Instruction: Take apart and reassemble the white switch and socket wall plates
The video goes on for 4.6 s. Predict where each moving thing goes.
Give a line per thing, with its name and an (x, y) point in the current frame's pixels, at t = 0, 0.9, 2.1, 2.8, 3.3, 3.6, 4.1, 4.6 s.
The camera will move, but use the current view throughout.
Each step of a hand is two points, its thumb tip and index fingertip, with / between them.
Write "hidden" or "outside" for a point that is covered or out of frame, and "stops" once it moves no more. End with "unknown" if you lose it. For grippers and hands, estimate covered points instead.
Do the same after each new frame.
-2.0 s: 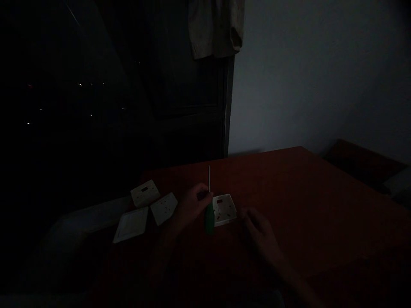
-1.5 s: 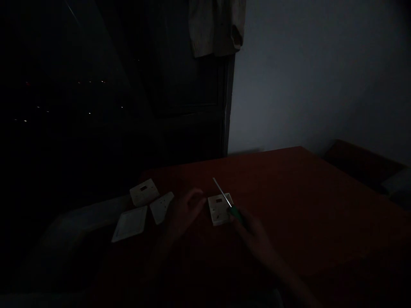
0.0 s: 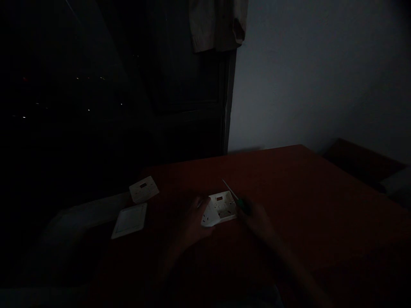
green-handled screwdriver: (240, 202) (248, 258) (243, 254) (241, 255) (246, 251) (246, 252) (251, 246) (260, 228)
white five-hole socket module: (208, 215) (206, 219) (206, 219) (207, 221) (208, 226) stops
white square socket cover frame: (208, 215) (206, 219) (206, 218) (207, 218) (201, 206) (200, 192) stops
left hand: (211, 228)/(212, 201) (209, 232)/(206, 204) (207, 228)/(206, 203) (210, 233)/(211, 206) (203, 215)/(199, 192) (201, 203)/(204, 183) (204, 212)/(206, 194) (213, 241)/(210, 211)
right hand: (239, 208)/(237, 203) (256, 270)/(245, 244) (250, 267)/(239, 245) (245, 256)/(235, 249) (251, 257)/(242, 247) (252, 258)/(243, 250) (256, 252)/(245, 247) (260, 235)/(255, 228)

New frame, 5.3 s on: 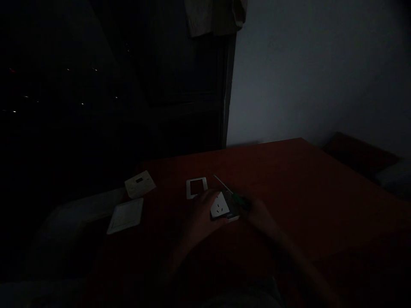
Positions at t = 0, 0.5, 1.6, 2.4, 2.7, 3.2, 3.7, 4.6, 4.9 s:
white five-hole socket module: (218, 206) (221, 210) (221, 211) (221, 212) stops
white socket mounting box: (227, 210) (225, 213) (224, 214) (223, 216) stops
left hand: (224, 220)/(223, 193) (227, 223)/(225, 197) (222, 224)/(225, 199) (225, 229)/(226, 200) (227, 229)/(227, 199) (223, 227)/(226, 197) (226, 229)/(227, 199) (224, 230)/(225, 200) (223, 229)/(226, 203)

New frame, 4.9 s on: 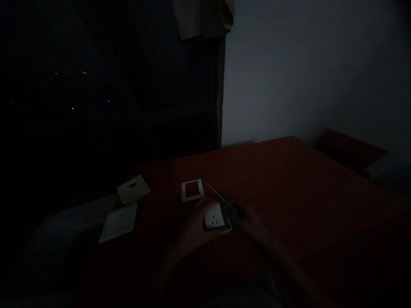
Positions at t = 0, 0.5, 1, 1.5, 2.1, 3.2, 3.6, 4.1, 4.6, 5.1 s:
left hand: (218, 232)/(221, 205) (216, 230)/(220, 201) (217, 232)/(222, 203) (218, 232)/(222, 206) (218, 233)/(221, 207) (156, 228)/(160, 224) (158, 228)/(164, 224) (161, 224)/(166, 220) (187, 220)/(192, 216) (215, 213)/(220, 214)

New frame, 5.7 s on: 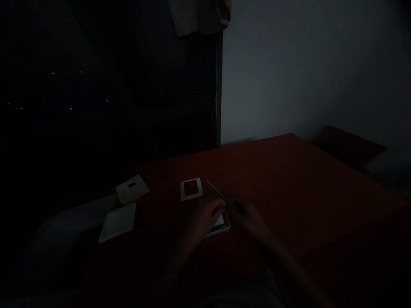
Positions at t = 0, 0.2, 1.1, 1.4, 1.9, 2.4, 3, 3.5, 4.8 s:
green-handled screwdriver: (226, 199) (226, 199) (226, 200) (226, 199) (226, 199) (226, 199) (240, 188) (241, 175) (237, 186)
left hand: (221, 210)/(228, 208) (222, 210)/(229, 209) (221, 210)/(225, 209) (222, 210)/(227, 212) (224, 212)/(227, 213) (224, 212)/(227, 213) (215, 234)/(215, 200) (214, 226)/(211, 200) (214, 230)/(212, 201)
right hand: (230, 211)/(224, 206) (229, 211)/(224, 205) (230, 211)/(224, 204) (230, 211)/(224, 204) (230, 211)/(224, 203) (229, 210)/(223, 203) (247, 202)/(239, 189) (249, 176)/(254, 165) (236, 178)/(240, 173)

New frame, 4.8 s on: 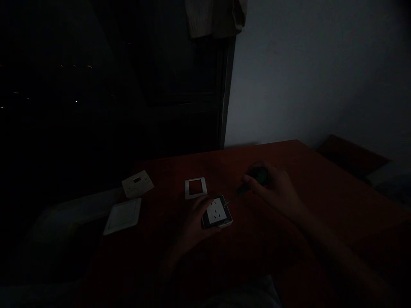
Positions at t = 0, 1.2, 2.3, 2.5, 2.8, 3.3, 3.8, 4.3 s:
green-handled screwdriver: (245, 187) (231, 185) (227, 180) stops
right hand: (245, 178)/(248, 174) (228, 183)/(225, 167) (226, 178)/(221, 159) (228, 176)/(223, 154) (228, 177)/(224, 155) (231, 176)/(224, 157) (228, 177)/(224, 157) (227, 177)/(224, 157)

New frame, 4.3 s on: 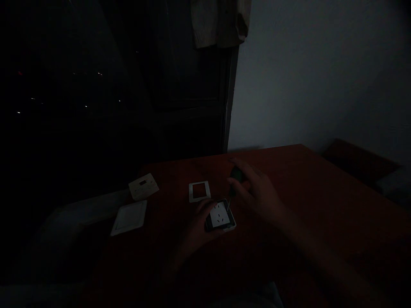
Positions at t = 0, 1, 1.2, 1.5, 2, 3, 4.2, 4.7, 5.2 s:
right hand: (232, 181)/(229, 162) (237, 181)/(228, 160) (232, 182)/(227, 162) (232, 183)/(225, 164) (231, 184)/(227, 165) (232, 183)/(228, 160) (234, 186)/(224, 166) stops

